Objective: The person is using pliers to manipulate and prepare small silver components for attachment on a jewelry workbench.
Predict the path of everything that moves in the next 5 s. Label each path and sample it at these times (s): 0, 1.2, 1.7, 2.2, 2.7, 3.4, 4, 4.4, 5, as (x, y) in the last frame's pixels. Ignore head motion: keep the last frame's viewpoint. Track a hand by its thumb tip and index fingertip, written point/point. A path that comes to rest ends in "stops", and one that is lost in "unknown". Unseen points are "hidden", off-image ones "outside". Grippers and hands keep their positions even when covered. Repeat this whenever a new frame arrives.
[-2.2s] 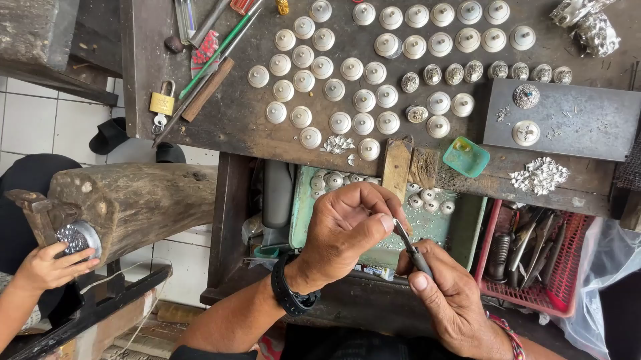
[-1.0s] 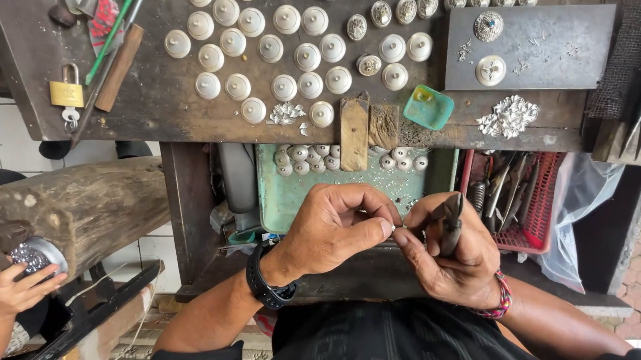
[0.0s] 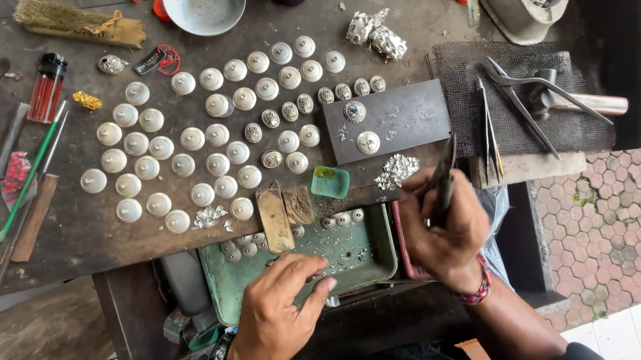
dark metal cutting pliers: (444, 182) (405, 215) (385, 242) (370, 288) (365, 260) (330, 282) (306, 302) (308, 301) (310, 298)
tiny silver leaf piece: hidden hidden hidden (327, 291) (330, 290) (294, 292) (255, 293) (257, 290) (259, 288)
left hand: (329, 277)/(324, 264) (215, 246)/(211, 236) (251, 274)/(252, 274) (321, 293)/(319, 289) (322, 295)/(321, 292) (290, 294)/(289, 299) (253, 293)/(246, 304) (255, 290)/(248, 304) (257, 288)/(251, 300)
right hand: (408, 185)/(418, 200) (368, 213)/(392, 246) (352, 248)/(381, 273) (340, 295)/(353, 280) (341, 291)/(368, 297) (329, 314)/(339, 321) (309, 329)/(301, 322) (311, 326)/(306, 324) (311, 323)/(315, 321)

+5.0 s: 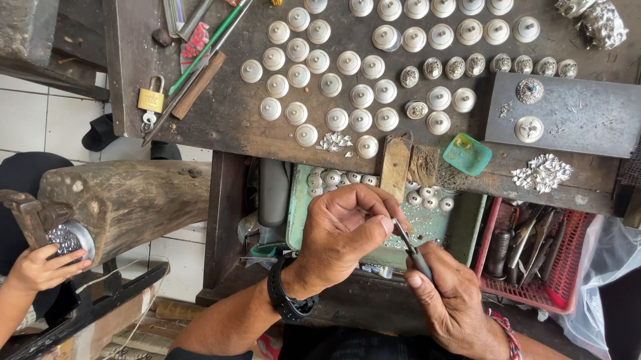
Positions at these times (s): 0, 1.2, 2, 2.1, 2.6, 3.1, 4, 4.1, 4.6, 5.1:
dark metal cutting pliers: (415, 254) (472, 275) (429, 251) (419, 250) (414, 253) (421, 252) (487, 264) (489, 263) (416, 254) (415, 256)
tiny silver leaf piece: (394, 221) hidden (395, 229) (390, 224) (387, 222) (389, 225) (435, 258) (433, 256) (394, 220) (394, 221)
left hand: (390, 220)/(382, 228) (429, 255)/(424, 260) (390, 226)/(388, 231) (386, 221)/(382, 228) (383, 221)/(376, 227) (383, 223)/(381, 228) (427, 257)/(425, 257) (428, 257)/(424, 259) (392, 221)/(384, 230) (391, 222)/(383, 231)
right hand: (415, 275)/(408, 277) (469, 274)/(478, 282) (428, 273)/(412, 272) (422, 273)/(403, 269) (417, 274)/(400, 271) (421, 275)/(415, 281) (442, 261)/(467, 271) (441, 260)/(470, 276) (419, 279)/(399, 279) (416, 278)/(402, 281)

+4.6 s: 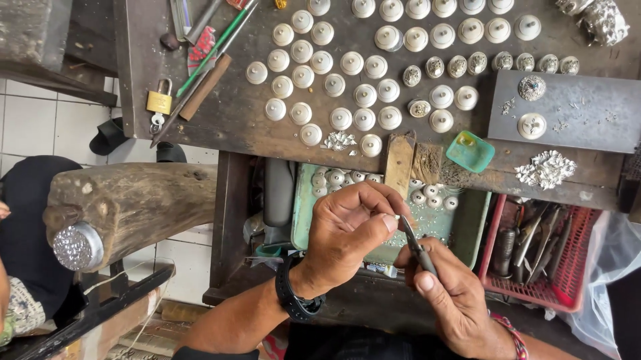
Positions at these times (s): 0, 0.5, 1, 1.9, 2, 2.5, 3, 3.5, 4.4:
dark metal cutting pliers: (419, 251) (418, 253) (417, 253) (492, 264) (493, 264) (486, 270) (419, 253) (419, 253) (479, 269)
tiny silver leaf piece: (397, 217) (396, 218) (396, 218) (440, 253) (441, 254) (436, 252) (400, 221) (401, 220) (423, 242)
left hand: (394, 218)/(387, 227) (394, 219)/(386, 227) (394, 220)/(386, 227) (437, 252)/(434, 255) (439, 255)/(435, 255) (430, 250)/(430, 252) (396, 221)/(389, 227) (395, 219)/(388, 224) (418, 240)/(419, 246)
right hand: (422, 276)/(402, 277) (419, 275)/(405, 278) (418, 272)/(404, 273) (446, 258)/(471, 272) (447, 258)/(471, 270) (442, 259)/(471, 267) (422, 279)/(415, 291) (420, 274)/(408, 279) (442, 272)/(467, 286)

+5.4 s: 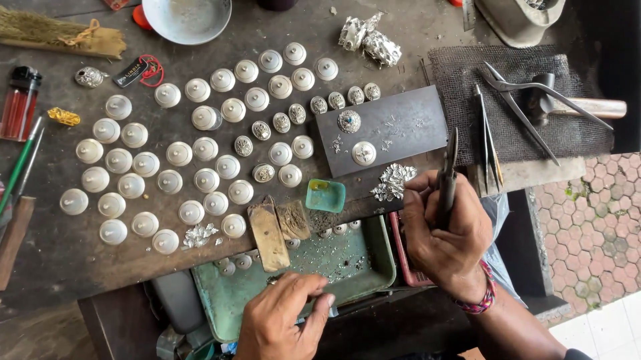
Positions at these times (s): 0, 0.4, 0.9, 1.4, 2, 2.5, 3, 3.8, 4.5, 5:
dark metal cutting pliers: (447, 182) (446, 176) (446, 205) (436, 216) (424, 229) (373, 324) (363, 280) (305, 319) (300, 318) (298, 318)
tiny silver leaf piece: hidden hidden hidden hidden hidden (320, 316) (323, 316) (251, 322) (237, 321) (240, 316)
left hand: (329, 293)/(323, 287) (327, 294)/(320, 298) (225, 284)/(216, 276) (182, 265)/(178, 255) (210, 284)/(210, 290) (309, 320)/(312, 309) (314, 324)/(313, 316) (250, 323)/(244, 334) (237, 322)/(229, 335) (240, 316)/(231, 330)
right hand: (412, 187)/(416, 190) (410, 185)/(420, 199) (404, 190)/(416, 200) (417, 192)/(421, 187) (372, 238)/(391, 251) (333, 319)/(367, 337) (332, 312)/(341, 310) (312, 350)/(315, 350) (301, 346)/(296, 336) (299, 344)/(309, 342)

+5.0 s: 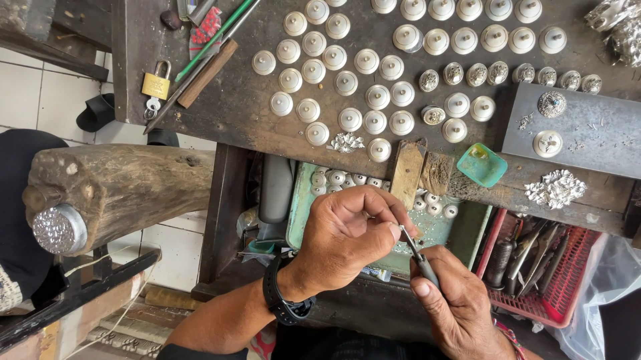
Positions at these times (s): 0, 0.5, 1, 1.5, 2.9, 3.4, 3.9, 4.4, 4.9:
dark metal cutting pliers: (421, 260) (472, 266) (488, 273) (483, 287) (426, 259) (425, 259) (489, 276) (495, 286) (469, 262)
tiny silver leaf piece: (402, 227) (422, 250) (435, 257) (437, 262) (403, 225) (404, 225) (435, 253) (451, 268) (428, 246)
left hand: (397, 228)/(391, 234) (414, 251)/(412, 255) (425, 261)/(424, 264) (431, 259)/(437, 263) (397, 224)/(394, 228) (398, 224)/(395, 229) (430, 250)/(425, 253) (446, 268)/(443, 268) (421, 247)/(423, 250)
right hand: (421, 281)/(414, 286) (450, 277)/(452, 278) (448, 266)/(477, 290) (440, 270)/(476, 286) (428, 279)/(403, 272) (429, 281)/(420, 281) (441, 276)/(479, 261) (456, 276)/(487, 295) (446, 283)/(459, 299)

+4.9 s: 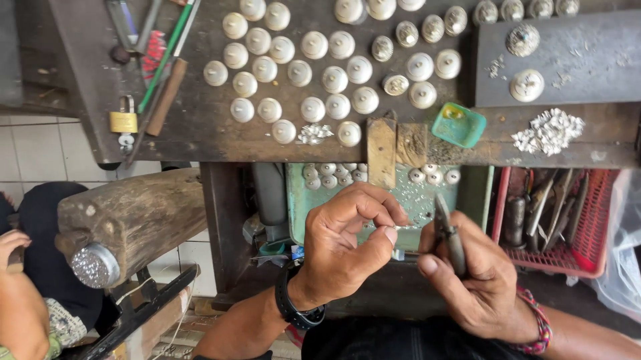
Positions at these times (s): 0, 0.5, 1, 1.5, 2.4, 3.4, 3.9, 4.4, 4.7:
dark metal cutting pliers: (449, 235) (402, 244) (402, 243) (404, 243) (486, 233) (407, 245) (404, 244) (408, 244) (471, 255)
tiny silver leaf piece: (397, 228) (371, 212) (370, 213) (370, 212) (428, 241) (371, 219) (369, 218) (370, 218) (401, 246)
left hand: (391, 230)/(390, 233) (370, 215)/(362, 223) (367, 216)/(362, 224) (369, 215)/(362, 223) (423, 243)/(421, 246) (368, 219)/(363, 227) (367, 219)/(360, 228) (368, 217)/(363, 226) (397, 242)/(394, 252)
right hand: (426, 261)/(445, 274) (404, 270)/(390, 270) (403, 268)/(390, 268) (403, 265)/(399, 267) (441, 243)/(463, 264) (407, 272)/(398, 273) (404, 270)/(392, 266) (407, 268)/(405, 270) (427, 263)/(442, 263)

